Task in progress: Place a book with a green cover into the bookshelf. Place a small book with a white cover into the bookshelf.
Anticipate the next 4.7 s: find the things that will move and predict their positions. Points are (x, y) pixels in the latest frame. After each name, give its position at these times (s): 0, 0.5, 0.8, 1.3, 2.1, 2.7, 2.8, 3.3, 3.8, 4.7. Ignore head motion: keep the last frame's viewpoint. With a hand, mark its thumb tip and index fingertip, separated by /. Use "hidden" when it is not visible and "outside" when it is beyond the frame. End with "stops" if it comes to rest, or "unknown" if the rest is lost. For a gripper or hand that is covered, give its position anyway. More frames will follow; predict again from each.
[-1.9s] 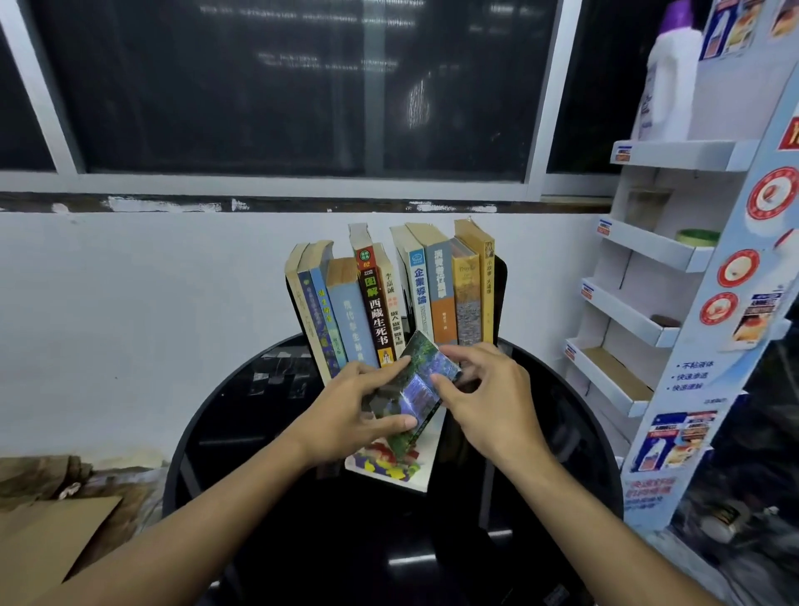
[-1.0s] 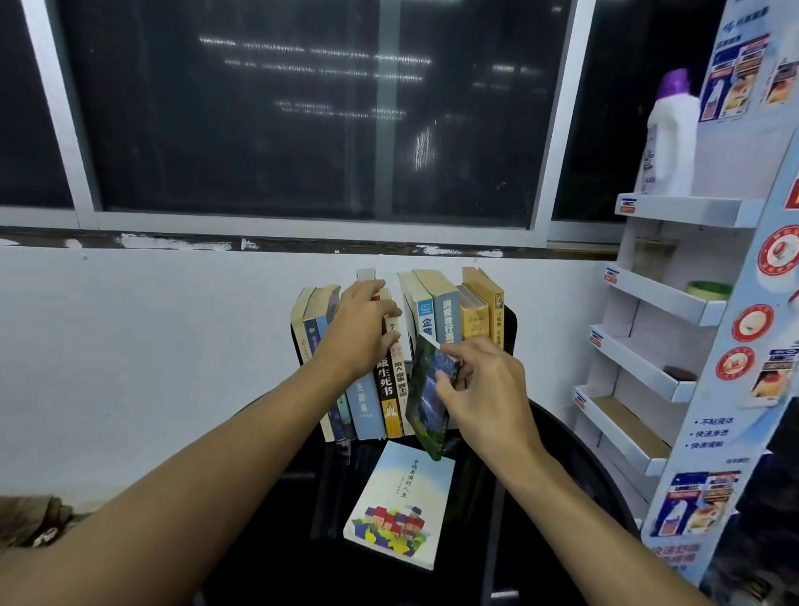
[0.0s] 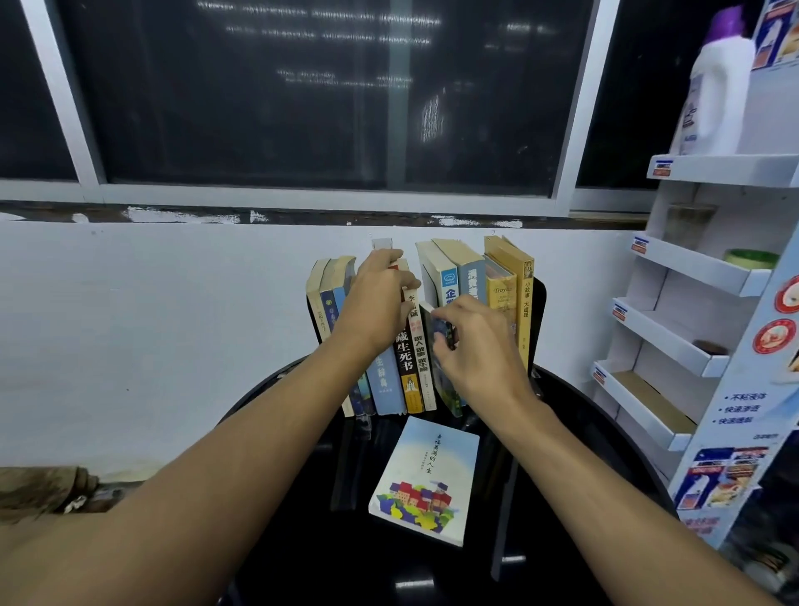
small white book with colorful illustration: (426, 479) (426, 479) (426, 479) (426, 479) (426, 479) (427, 474) (426, 476) (427, 469) (439, 415) (482, 395)
left hand: (406, 303)/(413, 278) (406, 301)/(413, 277) (406, 299)/(412, 277) (407, 301)/(413, 277) (415, 329)/(422, 296) (425, 474)/(420, 423) (427, 477)/(420, 426) (422, 454)/(417, 417) (428, 404)/(429, 363) (411, 305)/(415, 272)
right hand: (443, 330)/(438, 324) (431, 325)/(428, 306) (425, 341)/(429, 323) (437, 366)/(430, 326) (453, 385)/(449, 351) (460, 479)/(478, 420) (460, 482)/(476, 421) (453, 480)/(467, 411) (458, 403)/(481, 332) (490, 378)/(497, 314)

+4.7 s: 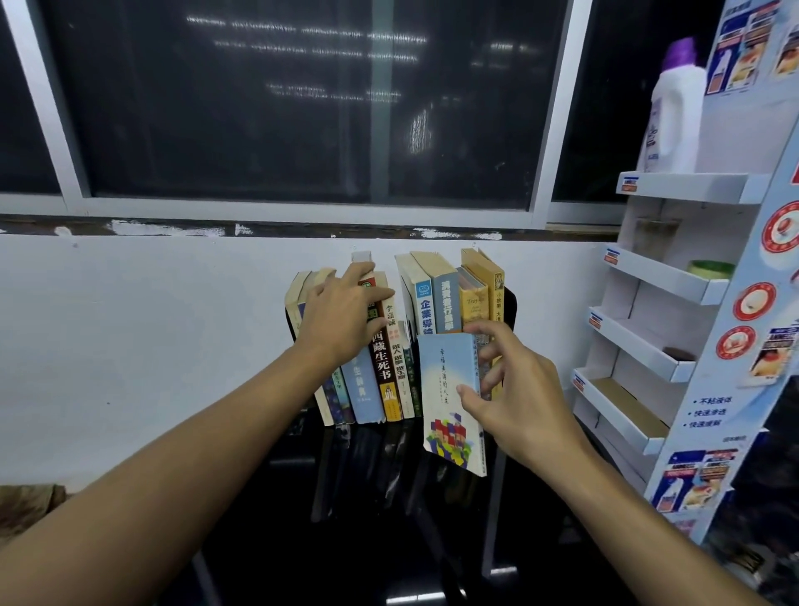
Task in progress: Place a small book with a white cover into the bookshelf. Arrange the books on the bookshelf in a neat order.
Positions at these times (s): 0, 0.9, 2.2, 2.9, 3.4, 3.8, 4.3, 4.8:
small white book with colorful illustration: (452, 401) (417, 339) (412, 360) (416, 373) stops
left hand: (387, 316)/(391, 284) (378, 317)/(380, 289) (380, 315)/(381, 286) (378, 318)/(381, 289) (379, 317)/(383, 289) (381, 318)/(385, 289) (381, 344)/(380, 293) (360, 392)/(324, 327)
right hand: (458, 385)/(464, 324) (418, 326)/(412, 272) (409, 369)/(413, 331) (423, 376)/(410, 334) (417, 369)/(412, 334) (418, 366)/(412, 333) (421, 368)/(411, 328) (361, 316)/(336, 284)

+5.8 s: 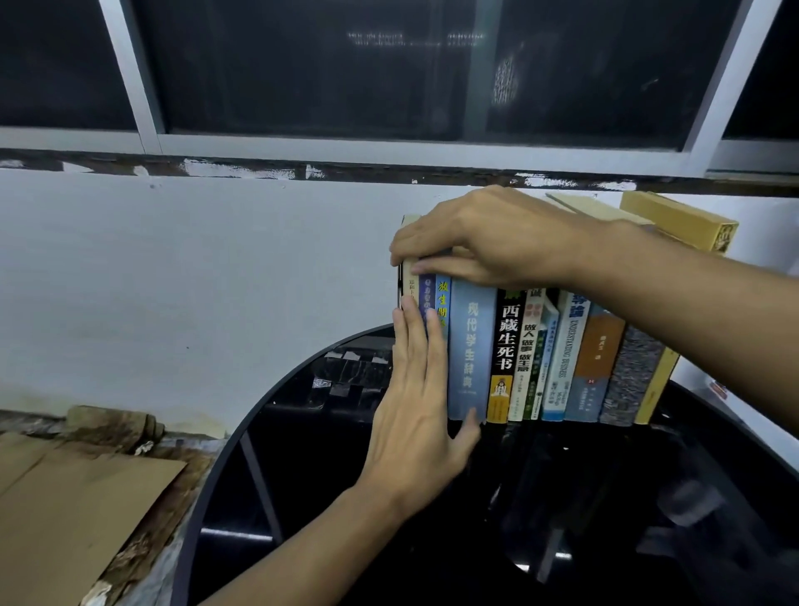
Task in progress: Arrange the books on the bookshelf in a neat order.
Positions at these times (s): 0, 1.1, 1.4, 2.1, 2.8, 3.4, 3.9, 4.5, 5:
left hand: (481, 407)/(430, 306) (491, 358)/(428, 306) (492, 359)/(428, 308) (480, 361)/(424, 312) (468, 361)/(426, 309) (483, 373)/(423, 308) (491, 364)/(457, 298) (481, 355)/(457, 297) (490, 356)/(458, 295)
right hand: (409, 266)/(394, 261) (426, 268)/(384, 253) (432, 262)/(387, 244) (439, 272)/(385, 240) (441, 269)/(386, 239) (477, 286)/(421, 232) (497, 289)/(461, 265) (487, 284)/(463, 264) (488, 283)/(463, 265)

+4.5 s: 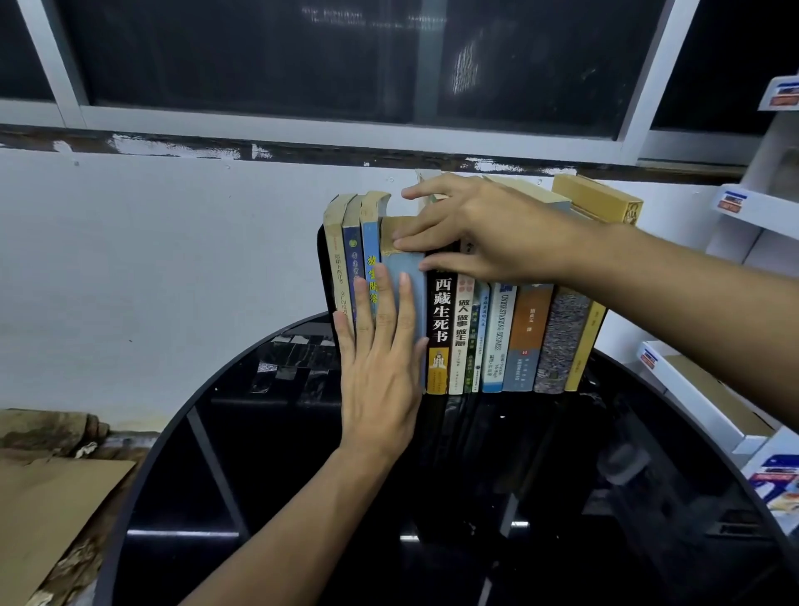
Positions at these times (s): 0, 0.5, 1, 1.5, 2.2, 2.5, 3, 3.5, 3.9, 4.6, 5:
left hand: (422, 332)/(396, 275) (430, 333)/(398, 273) (449, 341)/(405, 271) (459, 336)/(416, 266) (460, 336)/(414, 265) (471, 339)/(424, 264) (480, 339)/(434, 262) (481, 339)/(436, 263) (494, 340)/(458, 263) stops
right hand: (423, 261)/(401, 242) (424, 261)/(402, 243) (463, 266)/(429, 170) (467, 265)/(437, 181) (465, 261)/(437, 177) (473, 272)/(439, 176) (471, 272)/(442, 176) (475, 270)/(444, 173) (500, 270)/(470, 188) (498, 270)/(475, 187) (513, 271)/(487, 184)

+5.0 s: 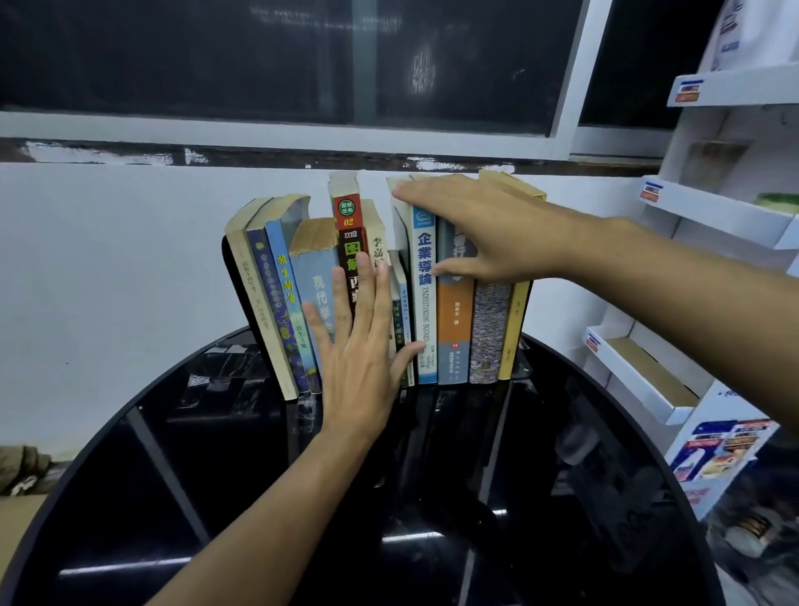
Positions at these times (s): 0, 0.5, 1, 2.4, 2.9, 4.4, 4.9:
left hand: (422, 336)/(374, 262) (453, 336)/(413, 260) (453, 337)/(417, 262) (481, 341)/(440, 259) (477, 336)/(440, 257) (513, 345)/(475, 268) (506, 346)/(476, 267)
right hand: (433, 267)/(401, 182) (445, 266)/(410, 190) (445, 267)/(415, 192) (488, 265)/(462, 182) (485, 260)/(462, 185) (511, 269)/(482, 204) (513, 275)/(484, 204)

